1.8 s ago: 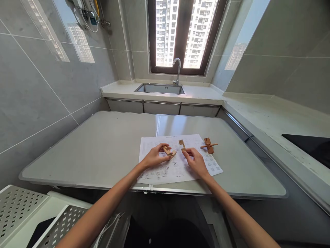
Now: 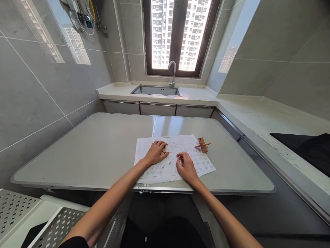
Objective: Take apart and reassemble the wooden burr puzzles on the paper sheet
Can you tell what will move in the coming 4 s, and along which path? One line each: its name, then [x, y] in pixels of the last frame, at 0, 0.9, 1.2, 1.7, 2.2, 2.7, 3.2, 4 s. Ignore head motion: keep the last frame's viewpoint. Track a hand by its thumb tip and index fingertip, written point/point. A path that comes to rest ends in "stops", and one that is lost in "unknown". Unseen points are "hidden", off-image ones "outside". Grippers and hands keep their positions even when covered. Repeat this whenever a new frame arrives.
brown wooden slat with closed slot: [203, 145] [203, 145] [203, 145] [201, 143] [186, 138] [162, 139] [163, 137] [166, 138]
brown wooden slat with C-shaped notch: [203, 145] [203, 145] [203, 145] [202, 144] [186, 138] [161, 138] [164, 139] [163, 136]
brown wooden slat with narrow side notch: [204, 146] [204, 146] [204, 146] [202, 144] [188, 138] [166, 137] [167, 135] [169, 137]
left hand: [168, 153]/[169, 146] [148, 145]/[147, 136] [156, 148]/[158, 139] [175, 151]/[179, 142] [170, 146]/[171, 138] [159, 138]/[171, 138] [167, 142]/[167, 133] [168, 147]/[167, 132]
right hand: [179, 160]/[177, 157] [181, 160]/[179, 158] [195, 152]/[195, 154] [202, 145]/[201, 147] [186, 142]/[189, 146] [166, 144]/[171, 150] [168, 138]/[168, 145] [169, 138]/[166, 140]

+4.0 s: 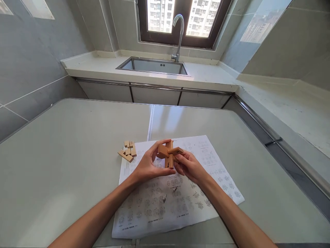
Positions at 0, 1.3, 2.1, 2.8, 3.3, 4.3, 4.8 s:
brown wooden slat with closed slot: [170, 154] [160, 147] [171, 153] [172, 151] [173, 152] [172, 156] [171, 156]
brown wooden slat with C-shaped notch: [164, 152] [158, 147] hidden hidden [172, 157] [163, 148] [163, 148]
brown wooden slat with narrow side notch: [175, 152] [164, 149] hidden hidden hidden [177, 154] [181, 156]
left hand: [175, 173]/[170, 142] [148, 137]/[168, 141] [168, 158]/[170, 143] [172, 163]/[171, 145] [168, 150]/[170, 144] [173, 156]/[179, 157] [172, 158]/[180, 158]
right hand: [176, 154]/[168, 154] [174, 150]/[175, 156] [168, 160]/[167, 148] [171, 157]/[169, 149] [173, 157]/[170, 151] [168, 160]/[169, 153] [169, 161]/[169, 154]

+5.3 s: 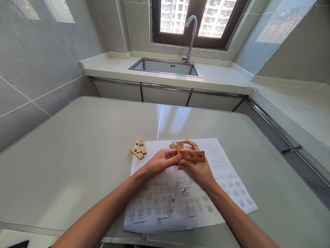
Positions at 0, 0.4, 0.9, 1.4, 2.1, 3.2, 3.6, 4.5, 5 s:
brown wooden slat with closed slot: [181, 155] [180, 155] [179, 155] [167, 147] [167, 158] [165, 157] [159, 154] [147, 148] [147, 148]
brown wooden slat with C-shaped notch: [173, 147] [173, 147] [173, 147] [173, 147] [173, 147] [169, 155] [164, 151] [154, 142] [154, 142]
brown wooden slat with narrow side notch: [193, 156] [194, 156] [200, 152] [192, 140] [183, 148] [173, 155] [169, 151] [162, 141] [162, 141]
left hand: [183, 156]/[190, 156] [183, 156]/[189, 157] [182, 154]/[186, 155] [174, 144]/[172, 141] [171, 149]/[171, 146] [174, 160]/[176, 149] [166, 151]/[169, 149] [181, 173]/[193, 161] [182, 173]/[193, 160]
right hand: [179, 158]/[180, 151] [181, 159]/[180, 153] [187, 153]/[187, 149] [194, 143]/[191, 151] [186, 149]/[185, 151] [182, 153]/[179, 156] [183, 153]/[180, 156] [188, 157]/[186, 160] [187, 158]/[185, 160]

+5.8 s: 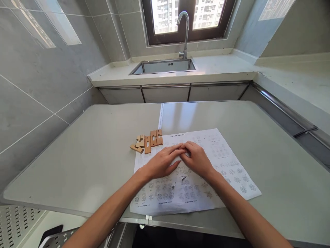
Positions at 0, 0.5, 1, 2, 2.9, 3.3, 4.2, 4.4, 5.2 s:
light wooden notched block 1: [137, 149] [134, 148] [131, 147] [157, 149] [174, 159] [175, 157] [175, 155] stops
light wooden notched block 2: [142, 141] [142, 141] [142, 141] [162, 144] [189, 162] [189, 162] [188, 159] [191, 153] [198, 144]
light wooden notched block 3: [138, 141] [138, 141] [138, 141] [162, 145] [186, 159] stops
left hand: [178, 162]/[187, 152] [149, 146]/[142, 135] [136, 151]/[135, 135] [168, 156]/[163, 142] [181, 173]/[177, 151] [182, 174]/[179, 150] [182, 169]/[177, 147] [182, 168]/[177, 146] [181, 166]/[176, 145]
right hand: [183, 152]/[182, 154] [182, 150]/[181, 154] [182, 150]/[182, 154] [182, 145]/[181, 149] [186, 141]/[184, 145] [186, 149]/[188, 151] [190, 155]/[188, 153] [191, 150]/[188, 148] [197, 138]/[191, 140]

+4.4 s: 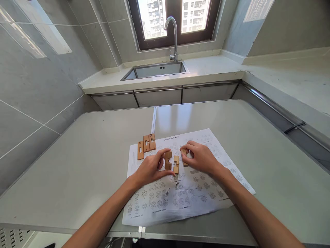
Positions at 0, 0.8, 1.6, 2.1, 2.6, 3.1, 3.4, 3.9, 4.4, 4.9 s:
light wooden notched block 1: [168, 161] [167, 159] [168, 157] [167, 158] [168, 160] [169, 163] [170, 163] [173, 160] [166, 153] [165, 152]
light wooden notched block 2: [185, 157] [191, 148] [168, 157] [166, 156] [166, 157] [165, 157] [165, 157] [169, 158] [167, 149] [165, 148]
left hand: [175, 175]/[170, 152] [174, 173]/[169, 150] [176, 170]/[169, 150] [177, 172]/[167, 151] [176, 170]/[169, 154] [168, 158]/[169, 156] [170, 161]/[170, 156] [173, 163]/[169, 154] [165, 150]/[166, 146] [164, 149]/[165, 145]
right hand: [184, 154]/[181, 153] [189, 142]/[184, 144] [175, 155]/[178, 156] [172, 156]/[176, 158] [172, 155]/[176, 158] [172, 156]/[178, 161] [172, 156]/[179, 162] [176, 148]/[177, 154] [177, 148]/[178, 151] [178, 160]/[178, 160]

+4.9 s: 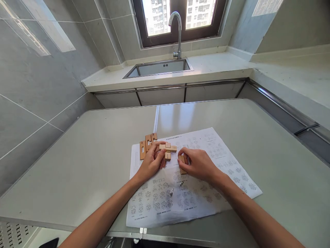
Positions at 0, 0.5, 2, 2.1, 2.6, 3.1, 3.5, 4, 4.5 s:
light wooden notched block 1: [168, 152] [169, 151] [175, 162] [173, 160] [172, 157] [171, 157] [171, 161] [180, 143] [212, 130]
light wooden notched block 2: [168, 148] [168, 147] [171, 156] [170, 157] [173, 153] [171, 153] [170, 157] [180, 141] [214, 130]
light wooden notched block 3: [183, 164] [177, 151] [168, 158] [169, 155] [167, 152] [167, 152] [168, 156] [178, 141] [211, 131]
left hand: [167, 149]/[167, 145] [167, 150]/[167, 145] [176, 163]/[174, 143] [178, 168]/[174, 144] [177, 165]/[171, 144] [175, 166]/[172, 147] [176, 172]/[174, 149] [173, 159]/[170, 141] [173, 157]/[173, 152]
right hand: [180, 160]/[180, 160] [178, 150]/[180, 150] [174, 156]/[180, 160] [175, 154]/[181, 158] [180, 148]/[181, 155] [176, 153]/[173, 158] [178, 155]/[177, 165] [185, 141]/[187, 153] [210, 128]/[210, 133]

